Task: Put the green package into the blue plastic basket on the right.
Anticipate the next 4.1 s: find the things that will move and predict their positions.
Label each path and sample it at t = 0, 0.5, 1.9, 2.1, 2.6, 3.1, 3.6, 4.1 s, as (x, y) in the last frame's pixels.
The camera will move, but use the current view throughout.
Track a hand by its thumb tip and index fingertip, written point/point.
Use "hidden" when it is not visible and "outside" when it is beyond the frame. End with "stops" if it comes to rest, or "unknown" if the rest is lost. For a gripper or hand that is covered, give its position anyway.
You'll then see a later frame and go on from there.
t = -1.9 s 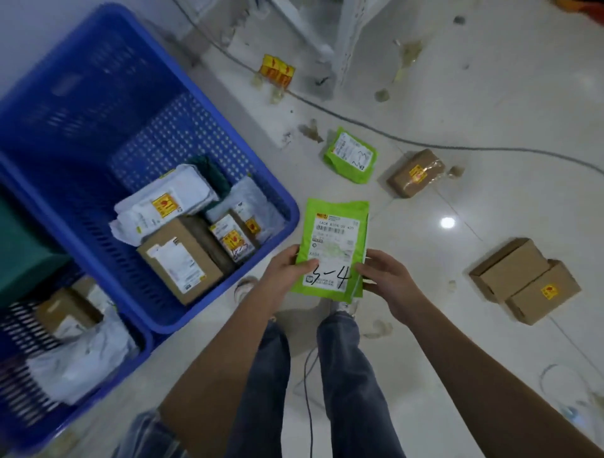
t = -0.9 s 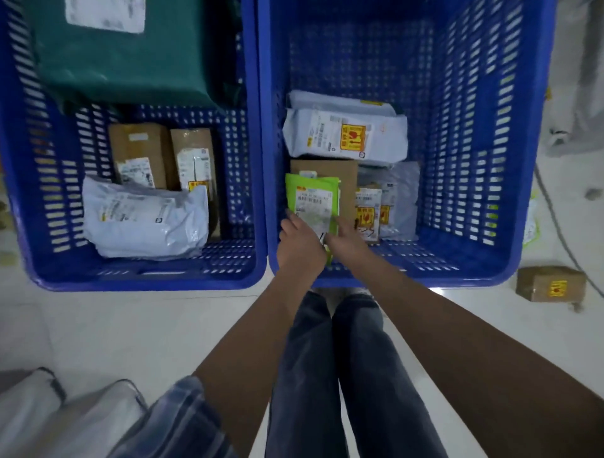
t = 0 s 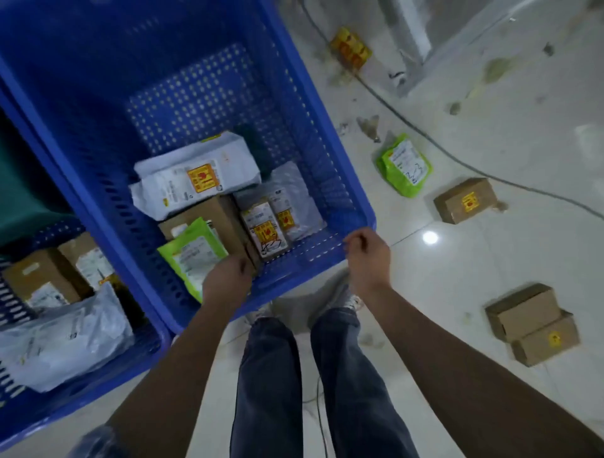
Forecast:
green package marked 3-3: (406, 165) (406, 165) (405, 172) (426, 185) (505, 197) (498, 230) (406, 256) (197, 264)
left hand: (244, 260)/(243, 269) (366, 215)/(368, 225) (398, 170)/(393, 177) (419, 172)/(407, 177) (506, 182)/(492, 178) (494, 232)/(474, 224) (388, 267)/(378, 258) (172, 287)/(166, 291)
right hand: (357, 241)/(345, 244) (441, 267)/(436, 271) (420, 170)/(424, 164) (447, 180)/(445, 182) (526, 205)/(527, 200) (527, 243)/(539, 241) (423, 273)/(430, 262) (218, 270)/(218, 259)

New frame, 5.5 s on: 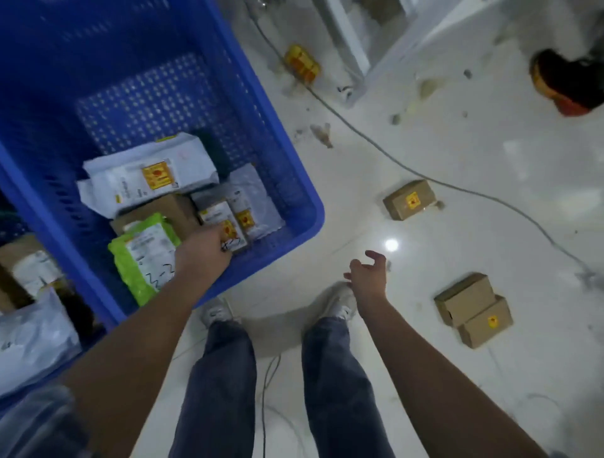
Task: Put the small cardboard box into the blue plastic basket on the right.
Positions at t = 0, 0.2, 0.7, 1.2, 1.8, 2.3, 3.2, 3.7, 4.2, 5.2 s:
small taped cardboard box: (410, 199) (410, 199) (410, 199) (410, 199) (409, 201) (442, 199) (486, 207) (405, 223) (266, 232) (218, 227)
left hand: (221, 250)/(221, 245) (296, 258)/(296, 252) (419, 232)/(414, 228) (408, 187)/(398, 185) (409, 204)/(398, 198) (439, 199)/(423, 195) (489, 192)/(463, 193) (399, 233)/(395, 224) (260, 252)/(254, 240) (231, 250)/(210, 224)
right hand: (355, 264)/(364, 254) (373, 304)/(375, 297) (458, 293)/(455, 290) (462, 252)/(455, 242) (413, 211)/(411, 213) (445, 201)/(453, 211) (513, 225)/(496, 229) (431, 249)/(417, 246) (286, 245)/(288, 216) (234, 229)/(229, 225)

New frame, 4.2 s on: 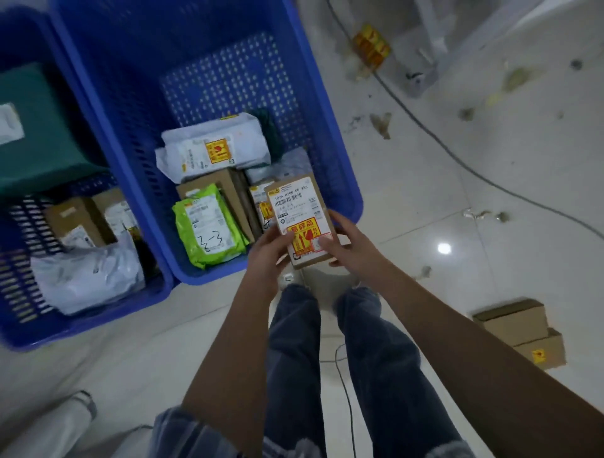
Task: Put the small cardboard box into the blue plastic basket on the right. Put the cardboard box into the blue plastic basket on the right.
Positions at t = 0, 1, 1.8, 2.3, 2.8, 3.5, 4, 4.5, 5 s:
small taped cardboard box: (301, 219) (263, 203) stops
flat cardboard box with white label: (512, 322) (512, 322) (512, 322) (512, 322) (512, 322) (512, 323) (521, 329) (589, 337) (582, 356)
left hand: (293, 236)/(290, 224) (272, 228)/(257, 200) (376, 213)/(384, 214) (424, 342)/(424, 347) (547, 394)/(543, 400) (511, 330)/(498, 310) (523, 332)/(504, 316) outside/(584, 341) (601, 369)/(587, 357)
right hand: (316, 234)/(324, 207) (277, 209)/(274, 204) (439, 282)/(433, 278) (469, 402)/(463, 404) (546, 455)/(539, 452) (514, 364)/(503, 360) (531, 349)/(533, 362) outside outside

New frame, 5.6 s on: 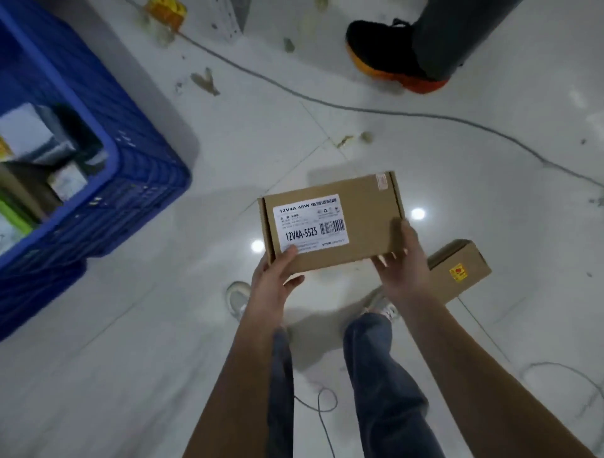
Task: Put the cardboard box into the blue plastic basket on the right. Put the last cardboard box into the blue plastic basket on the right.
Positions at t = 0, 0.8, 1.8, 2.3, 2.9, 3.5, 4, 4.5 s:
flat cardboard box with white label: (332, 223) (13, 191) (90, 144) (105, 150) (92, 147) (97, 146) stops
left hand: (297, 252)/(296, 242) outside/(7, 212) (83, 171)/(90, 171) (114, 180)/(107, 178) (112, 181)/(111, 188) (61, 150)/(76, 163) (219, 234)/(226, 243) (424, 300)/(422, 307)
right hand: (393, 221)/(386, 227) (24, 189)/(34, 181) (115, 155)/(133, 143) (132, 161)/(145, 153) (132, 173)/(141, 178) (130, 158)/(131, 153) (289, 299)/(295, 294) (439, 385)/(439, 383)

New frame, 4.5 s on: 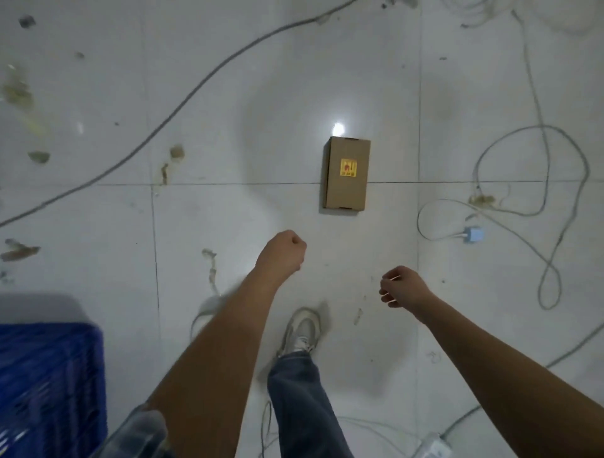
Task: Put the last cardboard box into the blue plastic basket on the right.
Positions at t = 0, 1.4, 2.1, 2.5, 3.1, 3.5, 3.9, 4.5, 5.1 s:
flat cardboard box with yellow fragile stickers: (346, 174) (340, 167) (328, 57) hidden hidden hidden outside outside outside
left hand: (298, 244)/(303, 249) (343, 165)/(329, 175) outside unknown
right hand: (383, 284)/(383, 282) (352, 168)/(371, 157) outside unknown

